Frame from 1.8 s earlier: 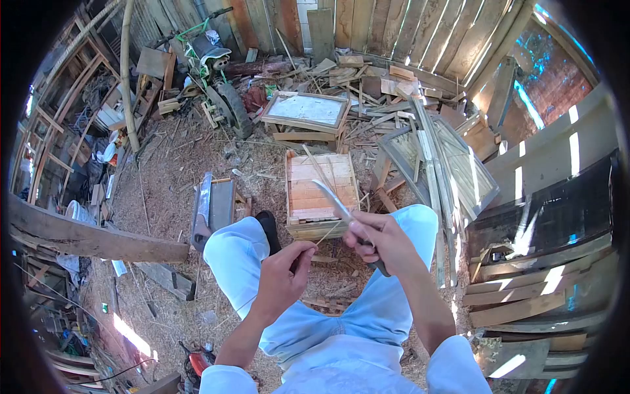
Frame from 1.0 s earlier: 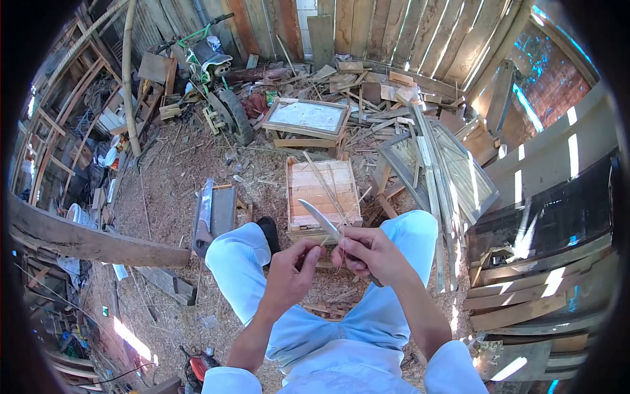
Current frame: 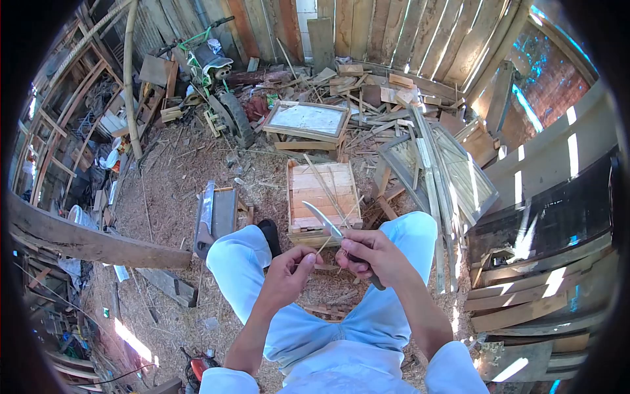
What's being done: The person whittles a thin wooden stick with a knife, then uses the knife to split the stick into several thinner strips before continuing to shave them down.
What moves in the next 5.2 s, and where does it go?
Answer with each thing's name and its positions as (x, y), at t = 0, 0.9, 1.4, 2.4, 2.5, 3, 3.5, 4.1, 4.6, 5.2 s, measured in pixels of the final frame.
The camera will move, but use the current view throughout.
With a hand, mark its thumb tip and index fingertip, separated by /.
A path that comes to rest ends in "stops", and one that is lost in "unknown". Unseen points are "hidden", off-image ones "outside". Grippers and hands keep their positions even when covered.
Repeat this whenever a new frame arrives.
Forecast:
knife with dark handle: (340, 237) (350, 231) (352, 234) (408, 190) (375, 210) (365, 222) (389, 193) (393, 184) (362, 218) (379, 211)
thin wooden stick: (340, 228) (343, 226) (345, 228) (327, 229) (333, 222) (328, 245) (326, 247) (317, 240) (316, 244) (319, 246)
left hand: (314, 253)/(318, 259) (317, 253)/(322, 257) (317, 258)/(321, 262) (306, 256)/(309, 259) (314, 244)/(315, 245) (324, 255)/(324, 249) (323, 256)/(323, 252) (312, 250)/(311, 244) (311, 256)/(311, 250) (311, 256)/(312, 250)
right hand: (347, 240)/(330, 232) (355, 237)/(347, 243) (358, 238)/(341, 230) (409, 189)/(395, 174) (382, 214)/(368, 196) (370, 224)/(353, 212) (398, 193)/(385, 184) (397, 185)/(383, 172) (366, 219)/(352, 211) (386, 209)/(368, 199)

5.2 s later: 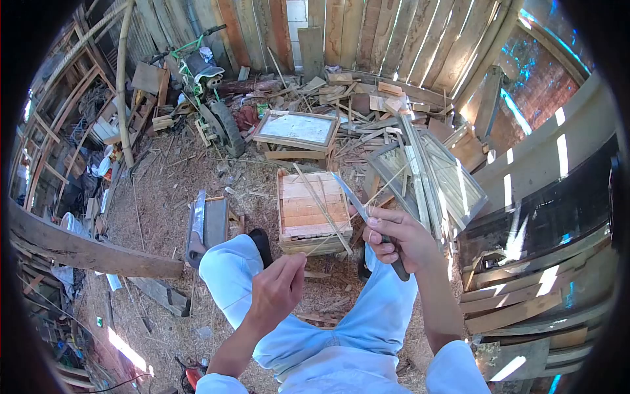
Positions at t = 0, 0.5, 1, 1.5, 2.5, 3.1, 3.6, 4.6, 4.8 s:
knife with dark handle: (367, 219) (396, 195) (389, 193) (348, 229) (364, 214) (431, 173) (357, 204) (413, 156) (355, 201)
thin wooden stick: (309, 253) (332, 205) (357, 211) (354, 210) (355, 209) (338, 200) (246, 158) (308, 187) (332, 167)
left hand: (302, 264)/(303, 258) (292, 250)/(290, 249) (305, 261)/(304, 259) (305, 255)/(310, 257) (308, 258)/(307, 257) (285, 251)/(285, 251) (299, 184)/(302, 181) (281, 221)/(281, 215) (296, 221)/(300, 218)
right hand: (373, 217)/(356, 207) (399, 198)/(396, 206) (392, 197)/(377, 181) (354, 233)/(336, 227) (367, 217)/(353, 208) (436, 164)/(426, 151) (346, 213)/(348, 210) (407, 164)/(408, 143) (369, 200)/(368, 168)

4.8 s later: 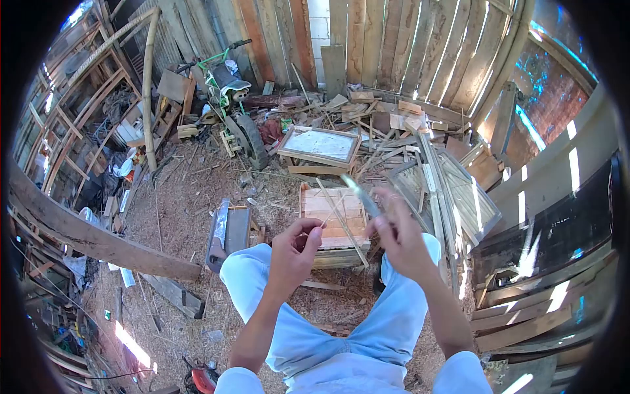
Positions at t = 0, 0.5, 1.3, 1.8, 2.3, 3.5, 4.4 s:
knife with dark handle: (374, 212) (375, 208) (389, 201) (399, 194) (390, 204) (396, 199) (365, 224)
thin wooden stick: (354, 180) (384, 190) (383, 197) (386, 200) (382, 203) (337, 235) (337, 231)
left hand: (320, 228)/(323, 225) (322, 248)/(323, 244) (322, 255)/(325, 252) (322, 257)/(324, 256) (317, 256)/(320, 258) (328, 243)/(328, 240) (330, 243)/(330, 236)
right hand: (387, 211)/(387, 182) (384, 212)/(368, 208) (394, 205)/(379, 196) (403, 201)/(387, 194) (397, 209)/(379, 197) (405, 204)/(390, 199) (376, 227)/(357, 214)

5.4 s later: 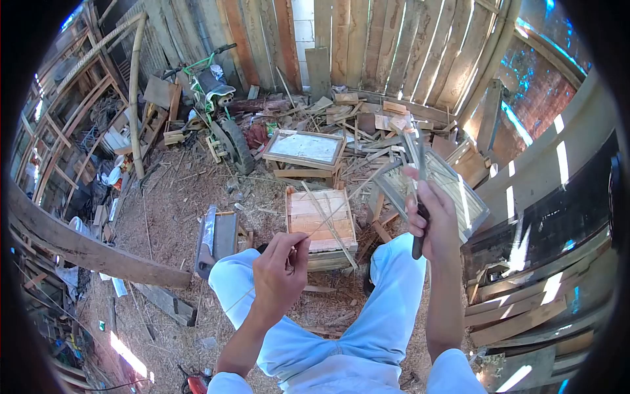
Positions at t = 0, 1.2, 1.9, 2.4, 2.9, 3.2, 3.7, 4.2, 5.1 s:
knife with dark handle: (421, 187) (403, 189) (403, 200) (356, 166) (362, 181) (350, 200) (378, 179) (371, 172) (330, 253)
thin wooden stick: (311, 234) (354, 182) (274, 172) (316, 175) (284, 175) (274, 180) (332, 218) (344, 161) (325, 247)
left hand: (306, 240)/(304, 237) (322, 229)/(318, 226) (287, 182)/(290, 179) (322, 200)/(320, 191) (296, 188)/(298, 180) (299, 188)/(296, 182) (305, 239)/(319, 228) (309, 262)/(317, 261) (320, 262)/(317, 256)
right hand: (421, 183)/(409, 170) (386, 190)/(376, 202) (388, 203)/(385, 213) (334, 171)/(334, 162) (347, 187)/(349, 187) (333, 204)/(344, 178) (350, 176)/(351, 171) (363, 169)/(357, 166) (337, 255)/(320, 254)

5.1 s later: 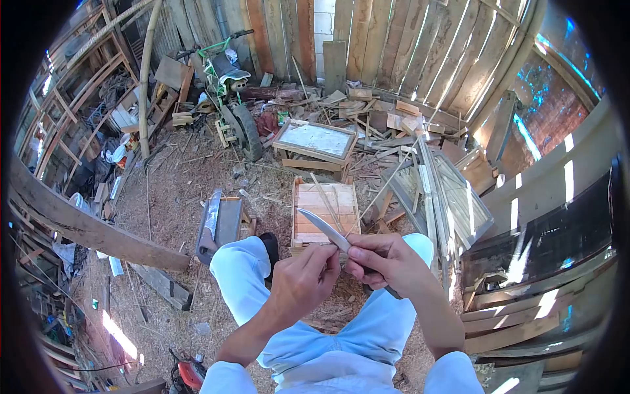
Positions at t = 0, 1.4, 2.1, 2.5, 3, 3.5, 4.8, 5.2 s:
knife with dark handle: (346, 247) (388, 198) (369, 210) (377, 205) (359, 221) (370, 213) (414, 187) (443, 176)
thin wooden stick: (341, 241) (363, 205) (344, 218) (335, 218) (335, 223) (328, 226) (319, 225) (320, 204)
left hand: (334, 256)/(333, 250) (319, 238)/(321, 229) (334, 226)/(333, 221) (321, 224)/(323, 221) (324, 235)/(327, 229) (317, 236)/(320, 230) (297, 238)/(301, 229) (293, 225)/(293, 221)
right hand: (353, 250)/(336, 248) (396, 201)/(380, 188) (376, 215)/(361, 204) (383, 208)/(370, 209) (365, 223)/(350, 216) (377, 217)/(364, 215) (417, 193)/(402, 184) (446, 177)/(432, 166)

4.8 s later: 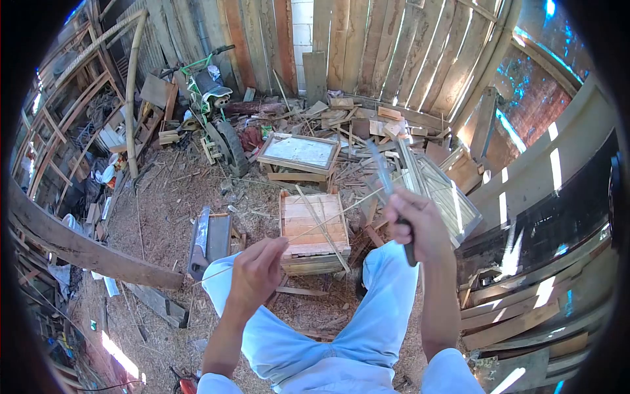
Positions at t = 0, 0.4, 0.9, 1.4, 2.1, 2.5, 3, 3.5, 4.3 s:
knife with dark handle: (390, 192) (418, 179) (438, 177) (338, 225) (373, 228) (354, 221) (383, 205) (359, 205) (371, 223)
thin wooden stick: (300, 235) (300, 215) (260, 206) (264, 173) (255, 203) (246, 189) (250, 210) (322, 223) (357, 232)
left hand: (280, 249)/(283, 241) (275, 237)/(275, 234) (262, 218)/(264, 217) (280, 187)/(284, 183) (171, 175)/(173, 173) (212, 177)/(214, 171) (287, 207)/(286, 203) (332, 260)/(333, 257) (315, 270)/(315, 266)
right hand: (393, 198)/(378, 190) (421, 179)/(408, 169) (427, 165)/(417, 165) (327, 236)/(327, 237) (364, 235)/(366, 231) (351, 229)/(352, 225) (374, 203)/(380, 188) (362, 205)/(349, 203) (376, 226)/(358, 220)

